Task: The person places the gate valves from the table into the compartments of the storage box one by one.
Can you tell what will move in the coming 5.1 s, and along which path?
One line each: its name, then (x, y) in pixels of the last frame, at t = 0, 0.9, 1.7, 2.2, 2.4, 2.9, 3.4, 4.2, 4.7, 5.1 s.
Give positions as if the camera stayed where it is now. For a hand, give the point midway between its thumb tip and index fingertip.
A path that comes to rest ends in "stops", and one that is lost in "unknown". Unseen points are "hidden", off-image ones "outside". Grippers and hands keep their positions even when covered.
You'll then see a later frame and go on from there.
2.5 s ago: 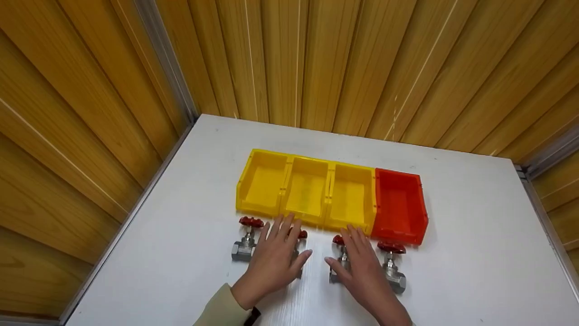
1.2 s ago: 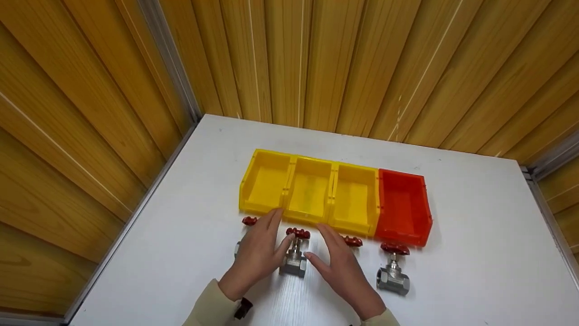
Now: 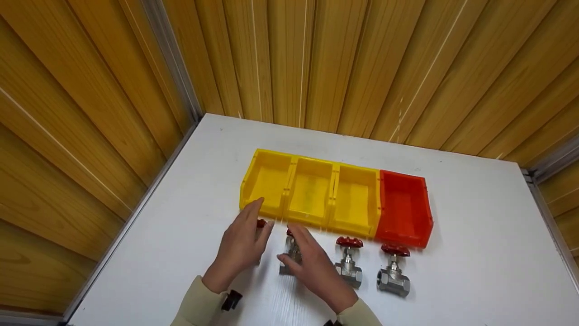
left hand: (273, 214) (265, 209) (259, 205) (255, 202) (254, 202) (254, 196) (252, 193) stops
right hand: (287, 242) (270, 247) (263, 245) (259, 246) (258, 246) (258, 245) stops

